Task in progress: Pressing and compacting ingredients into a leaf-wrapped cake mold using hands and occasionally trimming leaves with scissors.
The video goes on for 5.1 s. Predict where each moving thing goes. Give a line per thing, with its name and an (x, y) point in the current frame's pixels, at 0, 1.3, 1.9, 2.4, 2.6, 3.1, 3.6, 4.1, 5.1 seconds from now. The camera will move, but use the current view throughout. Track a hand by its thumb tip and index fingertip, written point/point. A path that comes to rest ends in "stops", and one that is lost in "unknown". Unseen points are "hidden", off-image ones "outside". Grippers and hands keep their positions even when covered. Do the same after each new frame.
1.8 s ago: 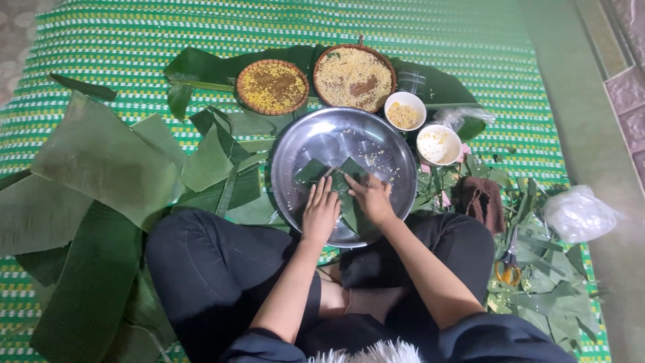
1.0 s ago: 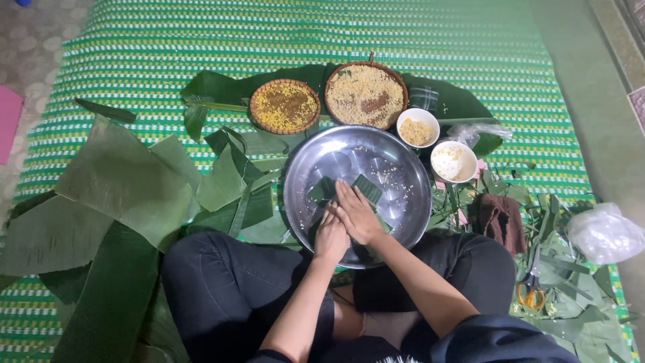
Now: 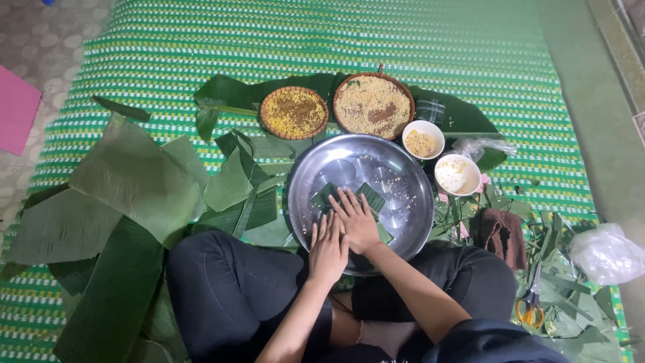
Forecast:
left hand: (348, 236)/(336, 215) (359, 250)/(344, 224) (358, 249)/(346, 224) (355, 234)/(353, 216) (352, 224)/(352, 212) (359, 225)/(354, 213) (359, 227)/(357, 215) (359, 232)/(359, 215) (358, 230)/(366, 217)
right hand: (336, 221)/(328, 196) (343, 211)/(338, 191) (341, 211)/(338, 189) (384, 193)/(374, 185) (405, 218)/(397, 202) (388, 250)/(375, 215) (372, 234)/(378, 234) (376, 224)/(382, 224) (370, 229)/(372, 230)

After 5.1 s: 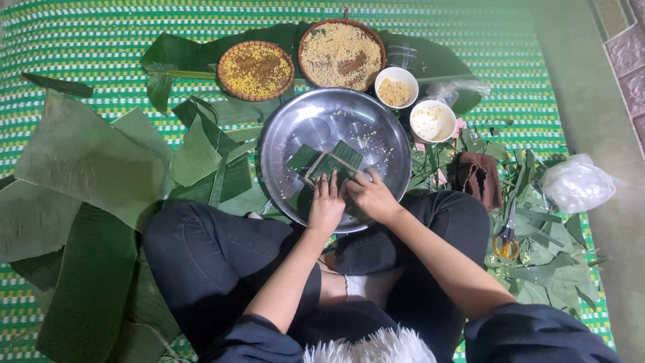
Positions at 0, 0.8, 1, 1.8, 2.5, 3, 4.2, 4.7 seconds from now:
left hand: (340, 193)/(347, 179) (345, 194)/(345, 179) (346, 194)/(346, 178) (344, 193)/(325, 167) (351, 205)/(336, 180) (358, 212)/(347, 183) (340, 205)/(340, 192) (337, 198)/(340, 179)
right hand: (352, 190)/(354, 191) (364, 183)/(366, 186) (364, 182)/(367, 185) (334, 167)/(337, 160) (338, 170)/(342, 164) (340, 170)/(344, 163) (344, 202)/(343, 178) (342, 214)/(342, 183)

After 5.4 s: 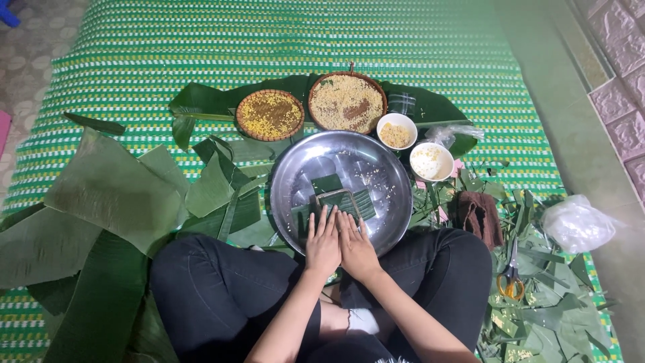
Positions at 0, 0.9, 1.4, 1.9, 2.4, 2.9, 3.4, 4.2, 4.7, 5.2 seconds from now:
left hand: (341, 235)/(338, 214) (334, 242)/(336, 215) (340, 236)/(339, 210) (333, 241)/(337, 222) (334, 227)/(333, 209) (333, 225)/(334, 214) (336, 220)/(334, 201) (336, 218)/(330, 198) (335, 242)/(332, 214) (334, 243)/(332, 214)
right hand: (343, 247)/(342, 213) (340, 249)/(340, 214) (341, 246)/(344, 212) (346, 229)/(346, 203) (346, 217)/(347, 205) (346, 212)/(356, 204) (341, 217)/(344, 209) (344, 213)/(345, 204) (344, 214)/(343, 214) (341, 218)/(343, 217)

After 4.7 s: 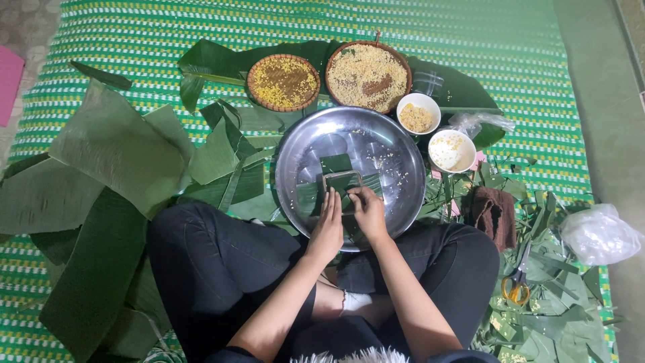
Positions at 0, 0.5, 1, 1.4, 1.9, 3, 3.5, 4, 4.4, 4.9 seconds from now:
left hand: (337, 223)/(337, 194) (336, 224)/(338, 194) (338, 225)/(339, 195) (336, 224)/(341, 195) (339, 223)/(346, 197) (337, 226)/(350, 203) (337, 209)/(346, 187) (341, 204)/(348, 183) stops
right hand: (350, 196)/(349, 195) (346, 199)/(349, 198) (345, 197)/(347, 197) (346, 197)/(347, 196) (347, 198)/(349, 201) (353, 229)/(355, 197) (339, 230)/(353, 201) (336, 232)/(349, 197) (344, 234)/(349, 201) (343, 237)/(350, 203)

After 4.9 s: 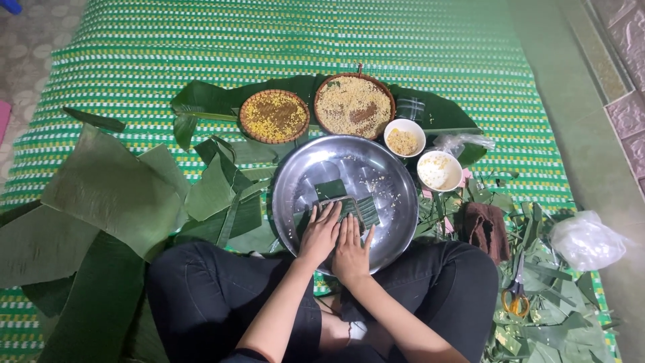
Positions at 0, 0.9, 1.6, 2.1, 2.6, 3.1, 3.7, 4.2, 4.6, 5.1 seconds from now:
left hand: (338, 225)/(341, 204) (338, 223)/(340, 202) (339, 222)/(339, 199) (339, 223)/(346, 205) (338, 222)/(339, 199) (338, 224)/(330, 199) (338, 222)/(337, 205) (339, 228)/(340, 210) (338, 226)/(323, 202) (337, 225)/(339, 209)
right hand: (340, 256)/(345, 222) (356, 244)/(352, 221) (345, 218)/(348, 217) (357, 220)/(364, 216) (350, 220)/(370, 206) (342, 220)/(338, 198) (346, 225)/(341, 202) (345, 224)/(342, 208) (335, 243)/(340, 208) (336, 239)/(348, 214)

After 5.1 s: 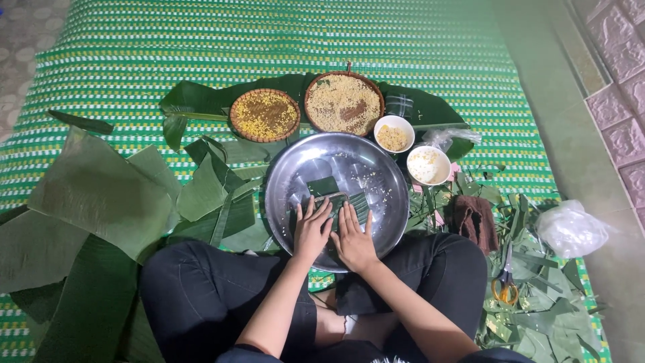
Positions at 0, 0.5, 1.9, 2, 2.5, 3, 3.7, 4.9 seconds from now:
square cake mold lined with banana leaves: (332, 213) (331, 212) (331, 212) (332, 210) (329, 209) (320, 206) (344, 199) (338, 194)
left hand: (332, 220)/(333, 205) (331, 220)/(334, 203) (291, 202)/(288, 193) (300, 191)/(297, 189) (308, 179)/(307, 199) (301, 174)/(312, 191) (314, 159)/(301, 152) (327, 206)/(330, 203)
right hand: (331, 234)/(342, 209) (325, 241)/(334, 208) (312, 224)/(328, 198) (312, 223)/(329, 197) (312, 222)/(328, 196) (334, 204)/(343, 187) (373, 194)/(350, 195) (366, 187)/(342, 187)

